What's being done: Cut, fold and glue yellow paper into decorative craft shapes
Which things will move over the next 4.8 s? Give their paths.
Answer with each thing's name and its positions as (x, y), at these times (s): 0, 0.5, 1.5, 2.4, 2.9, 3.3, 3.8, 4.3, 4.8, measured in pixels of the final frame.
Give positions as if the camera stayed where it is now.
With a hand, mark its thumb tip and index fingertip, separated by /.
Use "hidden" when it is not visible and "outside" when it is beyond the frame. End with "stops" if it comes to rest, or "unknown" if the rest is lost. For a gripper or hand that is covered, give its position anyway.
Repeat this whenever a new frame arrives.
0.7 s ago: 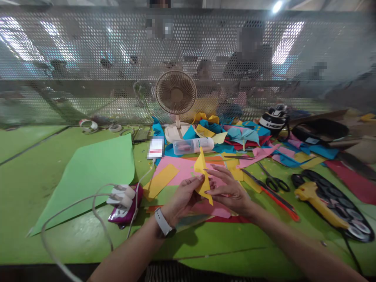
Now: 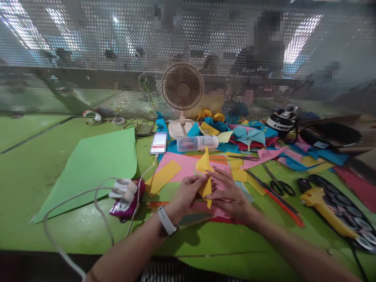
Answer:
left hand: (208, 176)/(212, 181) (206, 174)/(209, 176) (210, 178)/(212, 181) (211, 177)/(214, 177) (210, 175)/(214, 174) (214, 180)/(216, 175) stops
right hand: (211, 201)/(206, 200) (210, 204)/(205, 204) (213, 196)/(211, 194) (217, 183)/(218, 185) (221, 183)/(221, 183) (222, 181)/(223, 183) (220, 180)/(221, 182) stops

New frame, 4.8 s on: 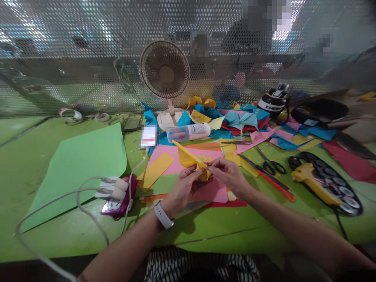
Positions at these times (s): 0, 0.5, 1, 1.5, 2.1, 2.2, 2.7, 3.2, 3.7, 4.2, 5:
folded yellow paper butterfly: (194, 161) (194, 162) (194, 163) (193, 164) (192, 164) (192, 165) (191, 164) (191, 164) (196, 158) (196, 157) (200, 153)
left hand: (206, 169)/(208, 166) (206, 170)/(208, 166) (206, 169)/(207, 166) (206, 169)/(207, 168) (205, 169)/(207, 168) (204, 168)/(205, 167) (202, 168)/(204, 167) (201, 167)/(204, 166) (211, 175)/(212, 179) (210, 174)/(212, 175) (199, 171)/(202, 181)
right hand: (209, 168)/(211, 171) (209, 168)/(211, 171) (209, 169)/(211, 172) (208, 171)/(210, 173) (207, 171)/(209, 174) (209, 169)/(210, 169) (206, 171)/(206, 177) (205, 171)/(209, 178) (211, 167)/(215, 175) (211, 169)/(208, 171) (217, 160)/(217, 166)

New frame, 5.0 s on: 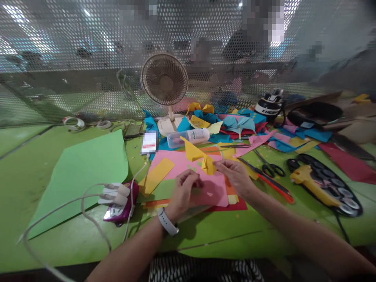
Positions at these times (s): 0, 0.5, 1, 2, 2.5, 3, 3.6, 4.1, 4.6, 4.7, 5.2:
folded yellow paper butterfly: (200, 157) (209, 173) (212, 180) (196, 168) (201, 165) (202, 164) (201, 163) stops
left hand: (200, 175)/(203, 185) (204, 176)/(210, 162) (209, 179)/(213, 181) (191, 165)/(189, 162) (205, 172)/(205, 171) (206, 172)/(204, 174) (206, 173)/(204, 177) (206, 174)/(205, 175) (203, 174)/(205, 172) (202, 173)/(205, 170) (204, 175)/(205, 175)
right hand: (216, 164)/(217, 170) (219, 173)/(214, 173) (217, 169)/(211, 172) (210, 188)/(196, 189) (213, 186)/(203, 185) (209, 184)/(204, 182) (209, 184)/(206, 182) (209, 178)/(209, 182) (210, 175)/(212, 178) stops

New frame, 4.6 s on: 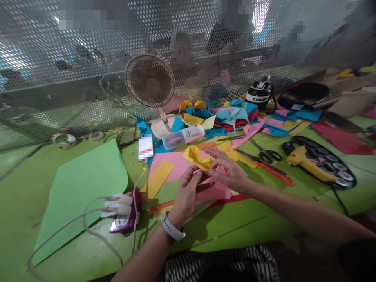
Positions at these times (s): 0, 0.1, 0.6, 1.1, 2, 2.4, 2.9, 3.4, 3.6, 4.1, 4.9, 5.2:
left hand: (202, 172)/(204, 169) (201, 171)/(204, 167) (203, 172)/(204, 172) (203, 172)/(204, 172) (206, 171)/(207, 174) (207, 171)/(206, 175) (200, 169)/(202, 173) (200, 169)/(204, 171) (202, 170)/(205, 170) (201, 170)/(204, 175) (213, 177)/(214, 182) (211, 177)/(213, 183)

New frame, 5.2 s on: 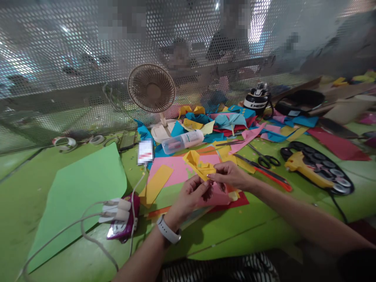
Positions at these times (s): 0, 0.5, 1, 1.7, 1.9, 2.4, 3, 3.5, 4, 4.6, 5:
folded yellow paper butterfly: (199, 165) (199, 165) (197, 164) (206, 165) (208, 160) (206, 170) (201, 177) (206, 176) (188, 172) (177, 174) (176, 175)
left hand: (210, 182)/(212, 188) (211, 182)/(212, 188) (208, 181)/(209, 189) (211, 186)/(212, 193) (202, 179)/(208, 184) (208, 180)/(207, 188) (180, 172)/(186, 168) (196, 169)/(194, 158) (181, 177)/(182, 178) (164, 172)/(167, 173) (167, 171)/(169, 171)
right hand: (210, 177)/(217, 182) (214, 176)/(216, 178) (222, 173)/(224, 179) (216, 179)/(219, 184) (215, 176)/(218, 182) (220, 165)/(213, 157) (218, 163)/(210, 159) (214, 174)/(215, 177) (211, 173)/(207, 169) (222, 149)/(222, 150) (233, 146)/(232, 147)

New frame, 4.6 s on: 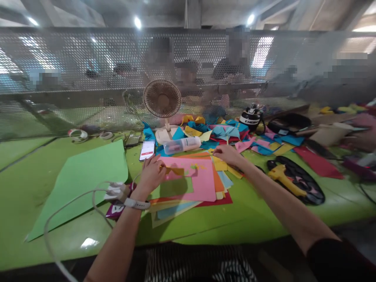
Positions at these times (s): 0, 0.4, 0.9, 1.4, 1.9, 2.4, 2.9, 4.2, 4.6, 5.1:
folded yellow paper butterfly: (173, 171) (173, 172) (172, 172) (163, 172) stops
thin green paper strip: (216, 151) (219, 151) (209, 152) (204, 194) (191, 178) (191, 163) (184, 161) (190, 172) (182, 167) (182, 168)
black scissors: (251, 168) (251, 168) (251, 168) (251, 168) (251, 168) (249, 167) (253, 167) (202, 171) (203, 175) (202, 186)
left hand: (163, 167)/(165, 169) (166, 167)/(166, 167) (170, 166)/(171, 159) (200, 200)/(202, 204) (194, 175)/(196, 174) (192, 168)/(192, 168) (185, 167)/(186, 165) (193, 171)/(194, 173) (178, 162)/(180, 165) (177, 163)/(178, 165)
right hand: (215, 155)/(215, 156) (225, 153)/(224, 154) (210, 158)/(210, 156) (214, 186)/(213, 190) (256, 180)/(257, 179) (255, 173)/(259, 173) (257, 172)/(262, 175) (197, 180)/(200, 161) (199, 180)/(199, 176) (199, 199)/(200, 189)

